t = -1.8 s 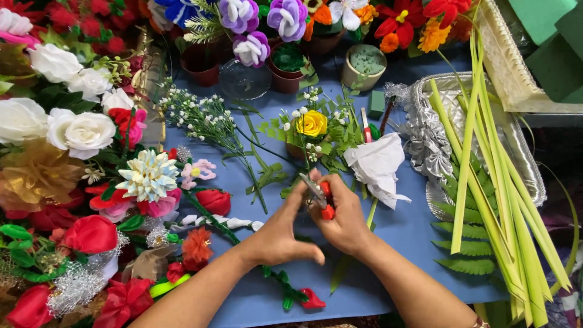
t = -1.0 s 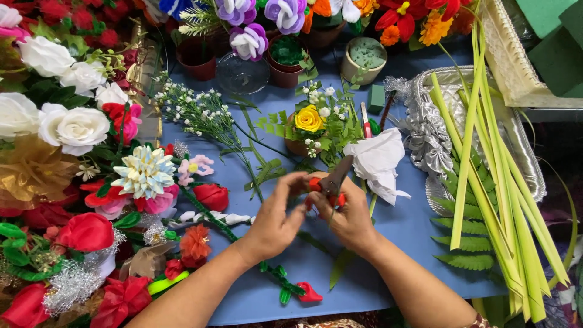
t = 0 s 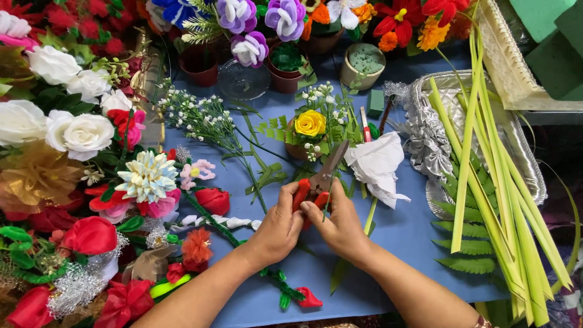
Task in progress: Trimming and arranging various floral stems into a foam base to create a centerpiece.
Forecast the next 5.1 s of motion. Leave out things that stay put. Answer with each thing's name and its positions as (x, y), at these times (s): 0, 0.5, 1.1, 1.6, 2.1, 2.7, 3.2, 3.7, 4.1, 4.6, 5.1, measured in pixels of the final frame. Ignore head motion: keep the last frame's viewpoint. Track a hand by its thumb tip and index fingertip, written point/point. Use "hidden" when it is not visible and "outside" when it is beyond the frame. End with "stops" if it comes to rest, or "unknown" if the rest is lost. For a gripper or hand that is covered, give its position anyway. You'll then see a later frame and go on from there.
red-handled pruning shears: (318, 186) (316, 191) (319, 195) (316, 196) (358, 182) (390, 167) (399, 161) (406, 169) stops
small white baby's breath sprig: (322, 102) (309, 112) (333, 153) (301, 173) (280, 160) (269, 159) (268, 168) (276, 173) (273, 172) (254, 178) (260, 186)
left hand: (299, 207)/(307, 177) (301, 214)/(309, 180) (297, 214)/(308, 188) (301, 201)/(296, 192) (274, 184)/(280, 188) (274, 182)/(289, 183) (284, 188)/(297, 186) (289, 191)/(301, 188) (288, 192)/(299, 191) (287, 190)/(294, 186) (287, 188)/(295, 186)
right hand: (308, 203)/(316, 189) (314, 213)/(321, 200) (341, 202)/(326, 203) (335, 201)/(313, 196) (372, 194)/(357, 179) (404, 181)/(399, 177) (416, 168)/(409, 156) (419, 171)/(412, 161) (422, 172)/(417, 165) (341, 189)/(332, 185) (307, 199)/(298, 203)

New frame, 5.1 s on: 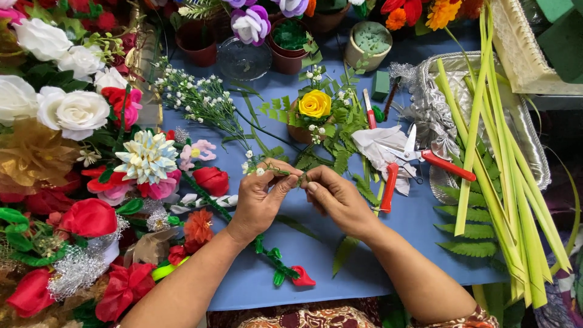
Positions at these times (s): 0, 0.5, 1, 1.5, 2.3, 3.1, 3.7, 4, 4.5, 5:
small white baby's breath sprig: (264, 169) (288, 209) (327, 228) (280, 203) (262, 146) (308, 150) (326, 178) (334, 175) (335, 176) (332, 179)
left hand: (292, 172)/(300, 169) (308, 188)/(311, 176) (324, 205)/(329, 179) (308, 185)/(309, 178) (282, 163)/(292, 175) (301, 183)/(303, 197) (305, 197)/(323, 191) (317, 207)/(311, 207) (314, 200)/(312, 211) (312, 199)/(307, 214)
right hand: (311, 183)/(302, 188) (320, 173)/(310, 178) (324, 172)/(318, 176) (317, 175)/(310, 180) (307, 192)/(306, 181) (318, 190)/(322, 181) (316, 208)/(308, 188) (317, 197)/(312, 185) (315, 192)/(314, 185) (312, 194)/(315, 194)

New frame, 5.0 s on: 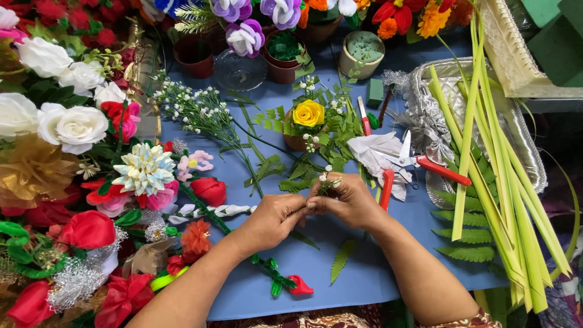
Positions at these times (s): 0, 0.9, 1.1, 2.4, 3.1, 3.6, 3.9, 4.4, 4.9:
small white baby's breath sprig: (327, 185) (326, 189) (325, 188) (328, 201) (275, 85) (280, 100) (284, 109) (290, 83) (296, 158)
left hand: (308, 205)/(304, 220) (319, 214)/(311, 231) (316, 213)/(310, 229) (314, 222)/(315, 244) (303, 197)/(311, 192) (303, 198)/(311, 194) (304, 199)/(310, 195) (281, 177)/(286, 175) (305, 170)/(298, 149)
right hand: (307, 200)/(310, 200) (312, 206)/(315, 204) (308, 205)/(317, 206) (311, 216)/(320, 217) (286, 93)/(289, 92) (292, 102)/(299, 103) (294, 107)/(300, 108) (299, 84)/(290, 82) (306, 159)/(294, 157)

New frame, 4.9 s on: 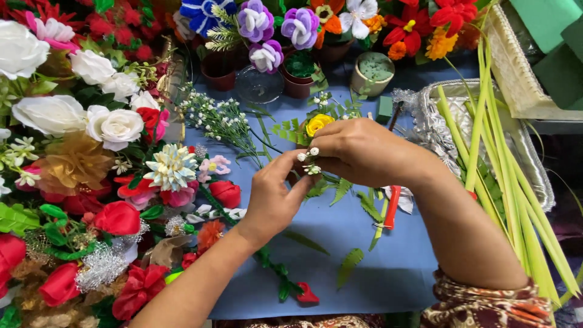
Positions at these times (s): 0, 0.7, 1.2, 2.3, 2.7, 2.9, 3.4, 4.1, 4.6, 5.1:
small white baby's breath sprig: (310, 162) (322, 146) (326, 153) (287, 142) (282, 142) (277, 141) (280, 131) (273, 139) (252, 133) (264, 97)
left hand: (317, 174)/(312, 154) (331, 163)/(327, 166) (333, 179)/(336, 174) (313, 155)/(324, 128) (312, 146)/(316, 134) (309, 144)/(312, 134) (304, 139)/(305, 135) (304, 144)/(303, 139) (280, 126)/(284, 119) (282, 104)/(290, 99)
right hand: (319, 164)/(308, 162) (328, 156)/(326, 152) (328, 163)/(329, 163) (326, 155)/(330, 153) (323, 157)/(324, 151) (322, 157)/(320, 152) (320, 152)/(311, 148) (326, 147)/(315, 143) (357, 121)/(356, 102) (370, 135)/(367, 130)

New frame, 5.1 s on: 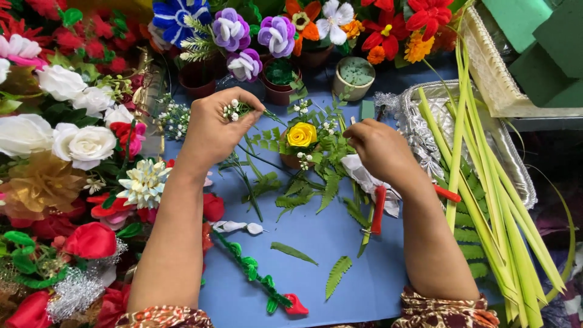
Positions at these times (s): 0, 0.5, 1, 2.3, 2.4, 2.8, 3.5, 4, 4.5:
small white baby's breath sprig: (238, 110) (249, 116) (256, 119) (268, 129) (264, 128) (274, 132) (272, 126) (276, 133) (277, 132)
left hand: (257, 117)/(265, 112) (267, 116)/(274, 115) (271, 120)/(277, 119) (278, 122)/(285, 124) (273, 121)/(282, 122) (280, 122)/(287, 129) (283, 122)/(291, 124) (283, 123)/(293, 128) (285, 125)/(293, 131)
right hand: (350, 142)/(347, 137) (350, 149)/(335, 145) (345, 154)/(334, 150) (343, 154)/(336, 150) (343, 154)/(337, 150) (342, 153)/(336, 149) (345, 154)/(335, 150) (347, 152)/(334, 149) (325, 156)/(328, 147)

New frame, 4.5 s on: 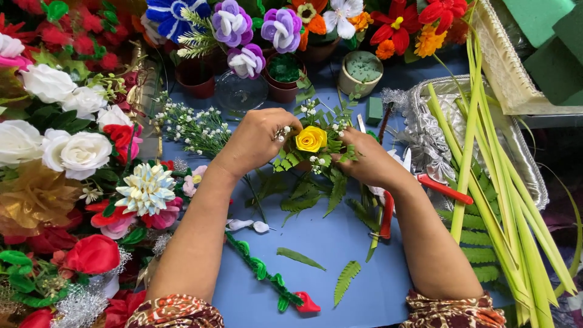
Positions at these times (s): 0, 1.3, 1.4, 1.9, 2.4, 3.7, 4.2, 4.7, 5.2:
small white baby's breath sprig: (284, 134) (281, 118) (283, 120) (288, 124) (290, 129) (290, 128) (288, 115) stops
left hand: (292, 125)/(301, 132) (294, 127)/(289, 127) (293, 126)/(288, 129) (291, 132)/(293, 128) (288, 135)/(291, 133) (297, 130)/(290, 136) (283, 130)/(293, 105) (288, 117)/(292, 108) (275, 100)/(277, 85)
right hand: (333, 157)/(335, 147) (335, 156)/(331, 134) (334, 156)/(330, 133) (335, 157)/(332, 135) (333, 153)/(333, 143) (333, 153)/(336, 145) (336, 158)/(341, 145) (358, 124)/(354, 111) (421, 103)/(410, 97)

